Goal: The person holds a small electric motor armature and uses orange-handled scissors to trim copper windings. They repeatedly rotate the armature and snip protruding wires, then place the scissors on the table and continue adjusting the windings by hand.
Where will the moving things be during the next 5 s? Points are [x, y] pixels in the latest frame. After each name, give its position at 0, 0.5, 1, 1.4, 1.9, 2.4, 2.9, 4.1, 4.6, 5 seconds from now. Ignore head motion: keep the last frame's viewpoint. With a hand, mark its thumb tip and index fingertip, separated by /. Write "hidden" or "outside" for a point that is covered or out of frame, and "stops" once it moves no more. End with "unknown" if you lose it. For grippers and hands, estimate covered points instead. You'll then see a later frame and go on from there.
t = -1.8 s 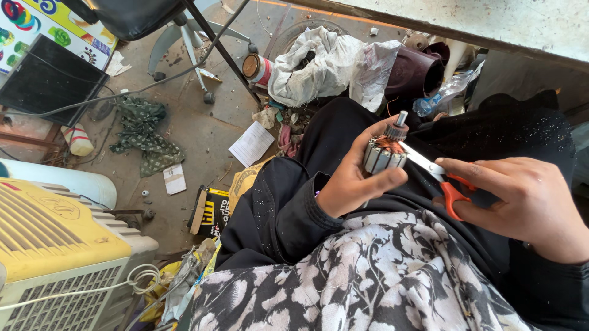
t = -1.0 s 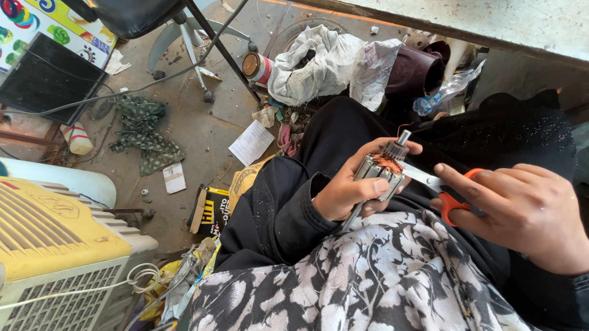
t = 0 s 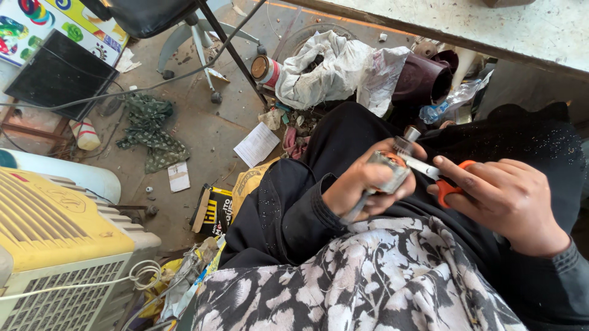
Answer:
copper-wound motor armature: [388, 171] [393, 175] [387, 169] [389, 167] [391, 167] [394, 168] [392, 171] [389, 179] [390, 188] [390, 187]
orange-handled scissors: [439, 177] [445, 189] [446, 196] [446, 189] [447, 189] [450, 189] [449, 189] [440, 192] [446, 214] [446, 211]
left hand: [389, 167]/[422, 156] [414, 195]/[419, 151] [407, 184]/[407, 137] [406, 181]/[410, 134] [408, 181]/[411, 136] [415, 186]/[407, 139] [410, 190]/[411, 144] [386, 181]/[425, 160] [389, 200]/[426, 172] [389, 197]/[425, 170]
right hand: [444, 193]/[439, 160] [454, 210]/[441, 169] [460, 222]/[443, 175] [458, 215]/[444, 171] [456, 217]/[441, 172] [460, 214]/[446, 171] [461, 216]/[445, 171] [458, 221]/[437, 173] [463, 252]/[431, 210] [481, 234]/[431, 225]

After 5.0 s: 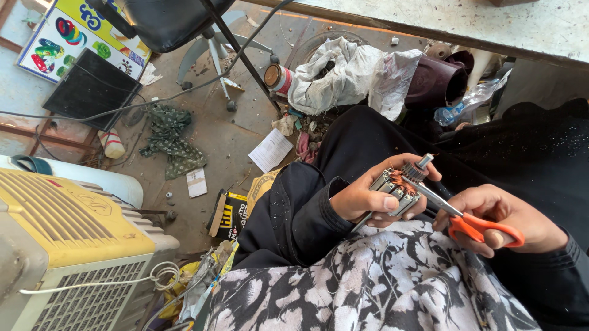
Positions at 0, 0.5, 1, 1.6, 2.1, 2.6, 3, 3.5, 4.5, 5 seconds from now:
copper-wound motor armature: [397, 191] [392, 195] [390, 173] [399, 174] [405, 172] [409, 175] [406, 171] [407, 175] [435, 202] [403, 171]
orange-handled scissors: [457, 215] [462, 230] [444, 210] [449, 167] [441, 170] [455, 173] [462, 188] [465, 185] [444, 221] [461, 196]
left hand: [395, 201]/[432, 174] [391, 213]/[427, 175] [392, 178]/[421, 150] [403, 172]/[424, 144] [415, 182]/[420, 142] [410, 176]/[427, 146] [420, 187]/[417, 139] [425, 195]/[420, 143] [435, 237]/[449, 203] [423, 190]/[425, 145]
right hand: [493, 238]/[443, 230] [504, 243]/[448, 250] [441, 246]/[434, 206] [452, 189]/[458, 148] [448, 189]/[450, 157] [458, 203]/[456, 159] [466, 223]/[462, 175] [475, 208]/[465, 166] [449, 246]/[439, 201] [476, 225]/[462, 181]

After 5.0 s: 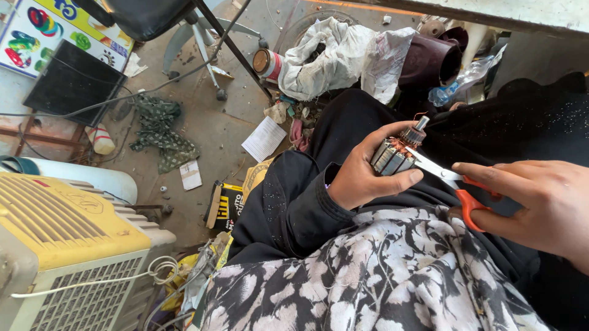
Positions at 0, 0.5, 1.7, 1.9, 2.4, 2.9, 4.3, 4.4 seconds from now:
copper-wound motor armature: [394, 157] [394, 157] [400, 163] [400, 163] [401, 169] [398, 168] [403, 157] [401, 161]
left hand: [414, 176]/[416, 129] [415, 178]/[413, 130] [417, 180]/[421, 130] [417, 184]/[423, 139] [410, 191]/[428, 144] [395, 179]/[438, 148] [418, 182]/[413, 123] [421, 187]/[414, 123]
right hand: [470, 208]/[455, 164] [476, 210]/[462, 165] [462, 216]/[452, 168] [465, 211]/[449, 170] [461, 211]/[447, 168] [446, 212]/[432, 174] [478, 194]/[461, 159] [475, 197]/[459, 160]

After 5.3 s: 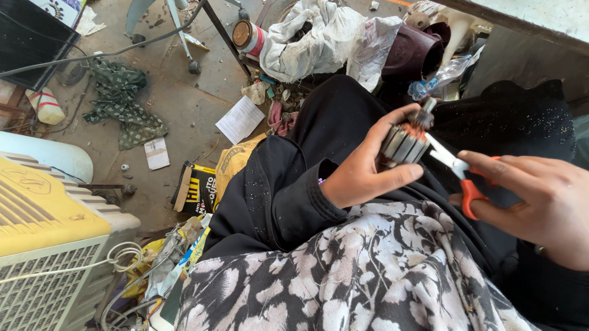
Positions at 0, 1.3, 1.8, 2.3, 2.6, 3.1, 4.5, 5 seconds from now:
copper-wound motor armature: [406, 144] [405, 155] [400, 156] [401, 160] [406, 164] [401, 158] [378, 146] [379, 148]
orange-handled scissors: [462, 170] [462, 174] [457, 176] [449, 183] [459, 195] [450, 192] [427, 185] [435, 191]
left hand: [415, 172]/[415, 110] [394, 143]/[422, 122] [404, 158]/[420, 123] [408, 169]/[425, 129] [412, 180]/[431, 139] [405, 178]/[426, 129] [389, 166]/[399, 117] [382, 147]/[403, 114]
right hand: [470, 194]/[461, 153] [469, 202]/[461, 160] [466, 202]/[457, 157] [455, 213]/[446, 167] [470, 237]/[444, 192] [458, 225]/[440, 193] [428, 212]/[414, 188] [449, 235]/[417, 195]

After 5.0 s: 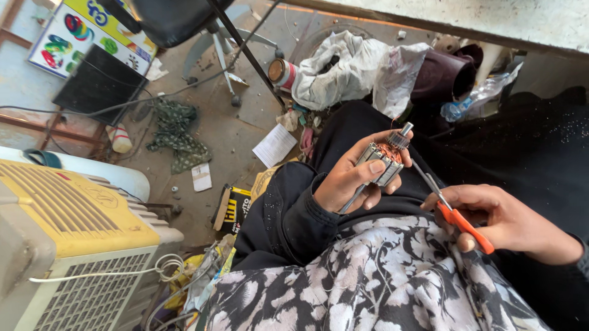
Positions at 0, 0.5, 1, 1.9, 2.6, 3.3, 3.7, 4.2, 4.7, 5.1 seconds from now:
copper-wound motor armature: [380, 163] [388, 169] [387, 167] [386, 167] [393, 177] [397, 177] [399, 172] [396, 170] [396, 170] [401, 169]
orange-handled scissors: [445, 204] [444, 201] [445, 199] [455, 203] [448, 199] [454, 207] [463, 206] [447, 189] [455, 191] [455, 162]
left hand: [381, 161]/[403, 131] [389, 172]/[410, 140] [390, 171]/[408, 136] [391, 171]/[406, 134] [400, 188]/[417, 151] [412, 197]/[420, 153] [415, 185]/[410, 134] [408, 187]/[418, 146] [403, 173]/[419, 144] [405, 171]/[418, 139]
right hand: [458, 247]/[428, 209] [452, 235]/[429, 203] [453, 236]/[432, 203] [456, 238]/[445, 194] [456, 224]/[448, 178] [454, 244]/[449, 194] [463, 240]/[450, 208] [456, 211]/[437, 165] [461, 208]/[450, 172] [466, 187]/[461, 143]

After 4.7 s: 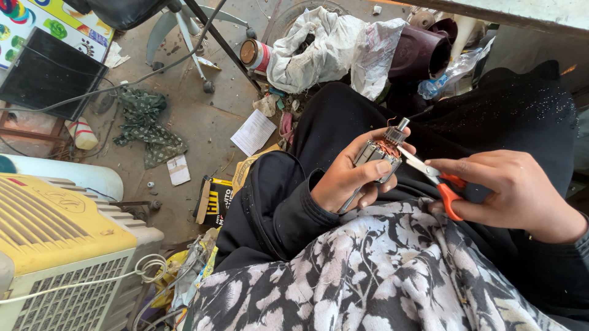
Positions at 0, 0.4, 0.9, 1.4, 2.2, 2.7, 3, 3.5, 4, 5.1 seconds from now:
copper-wound motor armature: [377, 161] [382, 160] [384, 158] [388, 156] [392, 163] [395, 164] [395, 159] [388, 157] [387, 160] [385, 162]
orange-handled scissors: [438, 178] [437, 149] [437, 147] [435, 145] [439, 151] [443, 156] [445, 144] [441, 167] stops
left hand: [384, 164]/[401, 131] [387, 162]/[399, 127] [388, 162]/[394, 123] [392, 166]/[392, 121] [402, 178]/[400, 128] [395, 174]/[407, 132] [401, 179]/[401, 124] [403, 185]/[392, 119] [403, 189]/[392, 123] [398, 181]/[400, 124]
right hand: [444, 194]/[432, 159] [449, 173]/[443, 129] [442, 169]/[444, 126] [437, 165]/[440, 122] [449, 169]/[444, 134] [436, 181]/[438, 139] [451, 167]/[449, 124] [446, 198]/[434, 149] [444, 198]/[432, 152] [455, 194]/[433, 149]

